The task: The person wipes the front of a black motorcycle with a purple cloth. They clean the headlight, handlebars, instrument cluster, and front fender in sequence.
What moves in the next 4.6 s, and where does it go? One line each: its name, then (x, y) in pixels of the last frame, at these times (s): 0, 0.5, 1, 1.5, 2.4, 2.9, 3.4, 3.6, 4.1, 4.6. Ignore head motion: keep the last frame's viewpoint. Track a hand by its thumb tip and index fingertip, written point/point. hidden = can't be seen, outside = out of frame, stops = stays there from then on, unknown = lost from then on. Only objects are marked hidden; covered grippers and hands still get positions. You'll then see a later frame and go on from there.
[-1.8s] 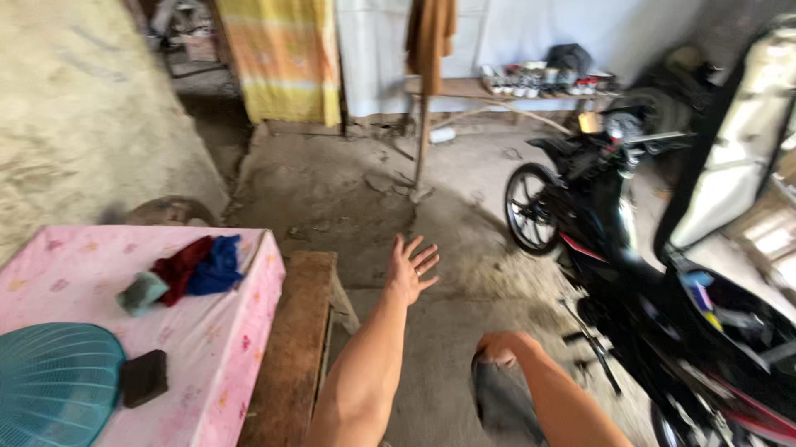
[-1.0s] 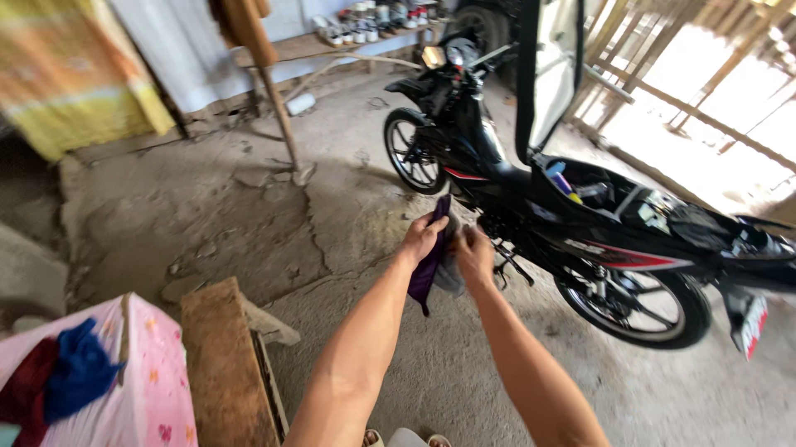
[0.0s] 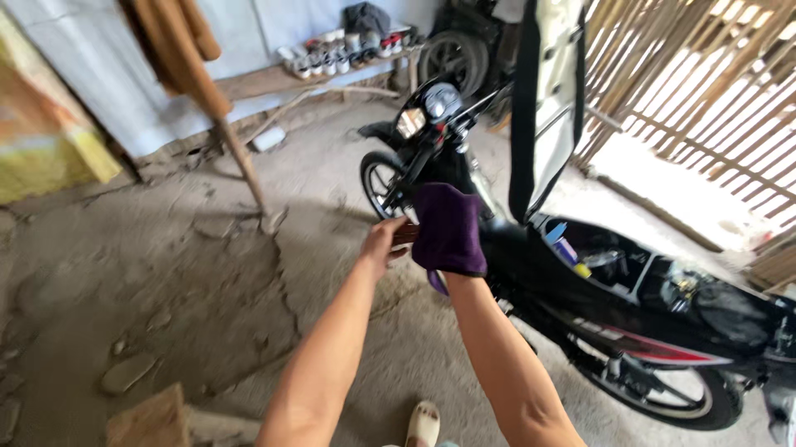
purple and grey cloth: (448, 231) (433, 172) (406, 161) (404, 179) (416, 155) (415, 163) (407, 156) (415, 154) stops
left hand: (403, 216)/(413, 223) (393, 134)/(396, 139) (408, 114)/(421, 125) (414, 120)/(425, 128) (404, 123)/(415, 124) (402, 121)/(413, 121) (400, 121)/(412, 120) (402, 122)/(414, 122) (403, 128)/(413, 127) (404, 121)/(414, 126)
right hand: (446, 192)/(437, 189) (429, 131)/(414, 133) (408, 141)/(404, 141) (415, 156)/(415, 154) (419, 149)/(422, 147) (427, 148)/(430, 145) (415, 146)/(412, 143) (418, 153)/(425, 142) (417, 136)/(415, 137) (423, 128)/(414, 132)

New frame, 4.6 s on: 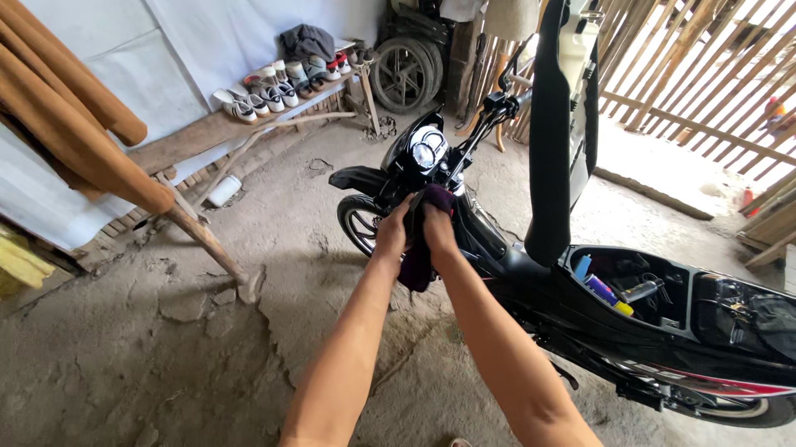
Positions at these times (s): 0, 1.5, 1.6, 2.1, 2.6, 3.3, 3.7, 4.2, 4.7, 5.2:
purple and grey cloth: (423, 233) (407, 210) (413, 215) (404, 222) (414, 230) (440, 235) (437, 240) (384, 277) (382, 243) (429, 214)
left hand: (405, 204)/(415, 203) (398, 220)/(413, 203) (391, 218)/(408, 198) (391, 211)/(410, 200) (406, 207)/(411, 209) (451, 210)/(452, 214) (453, 208)/(451, 209) (394, 255)/(412, 245) (397, 238)/(404, 228) (437, 227)/(438, 218)
right hand: (427, 203)/(415, 207) (400, 225)/(416, 201) (396, 218)/(412, 195) (401, 202)/(404, 198) (424, 229)/(424, 209) (462, 215)/(459, 214) (467, 238)/(462, 234) (360, 296)/(373, 278) (397, 269)/(403, 260) (447, 236)/(446, 233)

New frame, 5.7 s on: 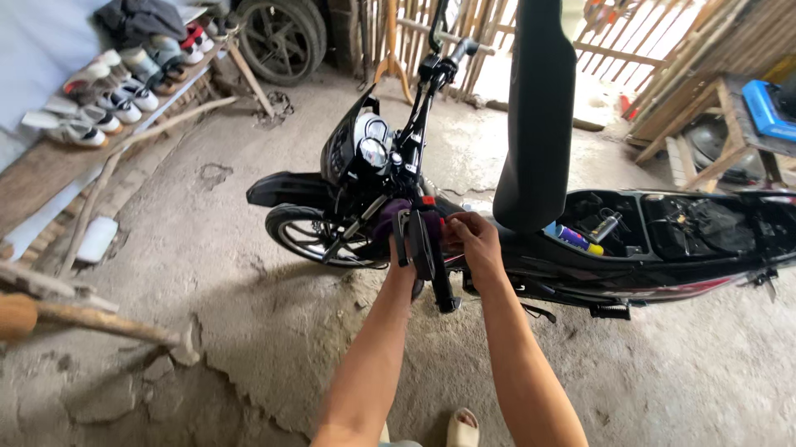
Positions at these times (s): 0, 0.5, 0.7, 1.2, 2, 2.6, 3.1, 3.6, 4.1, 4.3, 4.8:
purple and grey cloth: (403, 223) (418, 244) (411, 248) (431, 229) (439, 278) (438, 318) (435, 270) (424, 232) (423, 249) (440, 249) (466, 220)
left hand: (418, 226)/(422, 220) (429, 237)/(420, 228) (434, 246)/(424, 247) (434, 224)/(425, 219) (414, 244)/(415, 240) (445, 313)/(442, 304) (436, 238)/(424, 252) (441, 229)/(425, 243) (439, 263)/(430, 268) (458, 265)/(449, 238) (476, 274)/(476, 263)
right hand: (456, 222)/(449, 221) (476, 231)/(468, 232) (467, 239)/(460, 240) (467, 245)/(458, 243) (451, 242)/(449, 232) (464, 244)/(457, 241) (463, 261)/(458, 257) (447, 267)/(439, 266) (451, 288)/(441, 288) (457, 294)/(445, 281) (454, 222)/(445, 219)

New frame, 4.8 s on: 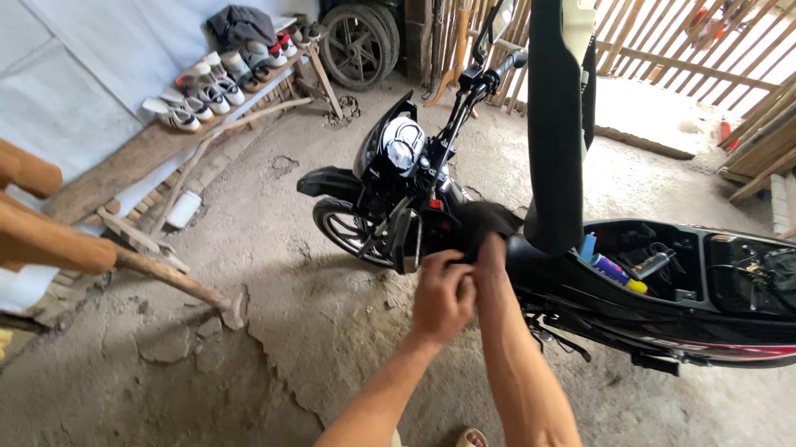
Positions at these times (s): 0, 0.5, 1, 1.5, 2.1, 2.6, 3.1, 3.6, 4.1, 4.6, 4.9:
purple and grey cloth: (485, 227) (457, 219) (447, 219) (433, 225) (430, 215) (428, 204) (434, 216) (503, 249) (600, 292) (693, 345) (646, 333)
black motorcycle seat: (560, 114) (560, 114) (560, 114) (560, 114) (560, 114) (560, 114) (560, 114) (560, 114) (560, 114) (532, 124) (571, 132)
left hand: (468, 277)/(470, 266) (428, 255)/(427, 249) (449, 242)/(446, 244) (457, 255)/(434, 233) (456, 237)/(438, 215) (459, 237)/(431, 205) (456, 237)/(432, 204) (491, 232)/(488, 211) (579, 271)/(575, 258) (576, 200)/(521, 189) (591, 229)/(553, 212)
right hand: (472, 228)/(465, 224) (474, 211)/(458, 204) (459, 198)/(447, 192) (445, 213)/(438, 208) (440, 204)/(433, 196) (438, 193)/(434, 186) (423, 189)/(428, 198) (507, 239)/(499, 232) (615, 287)/(622, 282) (691, 287)/(696, 286) (646, 271)/(648, 271)

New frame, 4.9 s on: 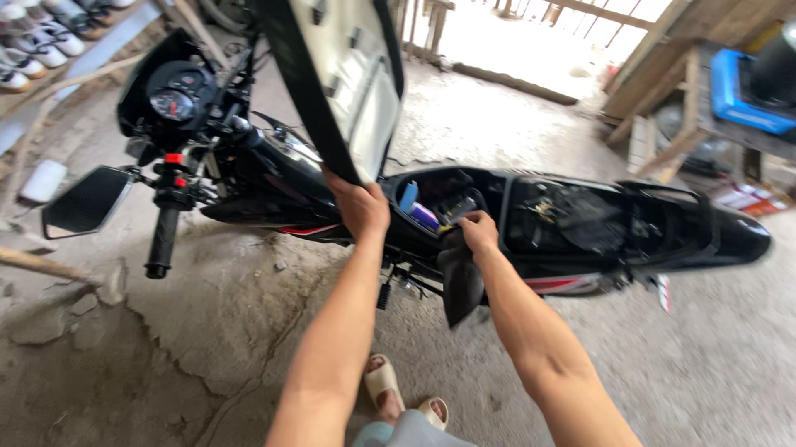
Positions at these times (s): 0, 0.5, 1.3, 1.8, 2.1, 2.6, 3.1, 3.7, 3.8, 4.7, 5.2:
purple and grey cloth: (459, 276) (446, 257) (549, 287) (555, 309) (557, 298) (478, 267) (396, 286) (324, 239) (315, 233) (215, 142) (243, 61)
black motorcycle seat: (342, 75) (384, 75) (522, 138) (518, 206) (461, 162) stops
left hand: (366, 179)/(320, 164) (387, 186)/(341, 168) (487, 218)/(429, 221) (516, 255)/(518, 255) (520, 261)/(527, 263) (476, 261)/(468, 246) (390, 266)/(382, 251) (320, 215)/(304, 198) (313, 208)/(300, 197) (173, 121)/(166, 116) (188, 114)/(182, 113)
right hand: (460, 218)/(467, 217) (448, 207)/(459, 212) (562, 234)/(555, 204) (582, 271)/(590, 262) (566, 277)/(564, 262) (501, 248)/(498, 241) (430, 226)/(423, 221) (332, 194)/(328, 183) (325, 182)/(323, 171) (229, 143)/(213, 138) (239, 52)/(233, 32)

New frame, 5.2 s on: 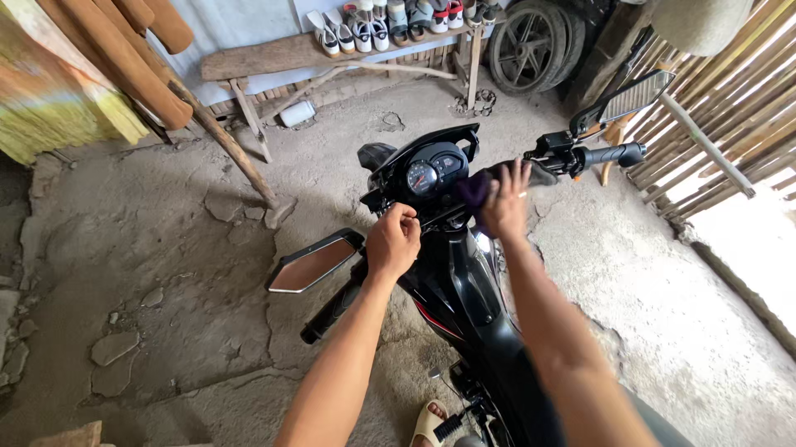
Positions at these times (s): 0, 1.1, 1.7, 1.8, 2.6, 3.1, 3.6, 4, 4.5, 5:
purple and grey cloth: (491, 186) (530, 176) (528, 182) (528, 185) (531, 207) (536, 204) (536, 200) (535, 196) (521, 212) (501, 227)
left hand: (417, 220)/(413, 215) (467, 219)/(467, 216) (458, 212)/(460, 211) (456, 213)/(457, 212) (475, 219)/(469, 209) (493, 214)/(486, 216) (488, 214)/(483, 215) (490, 212)/(489, 212) (486, 212)/(486, 215) (478, 227)/(477, 225)
right hand: (494, 180)/(502, 160) (523, 169)/(551, 187) (537, 178)/(530, 172) (543, 177)/(536, 175) (559, 184)/(545, 172) (570, 186)/(553, 180) (549, 183)/(542, 180) (531, 180)/(530, 178) (508, 206)/(513, 194) (488, 214)/(489, 211)

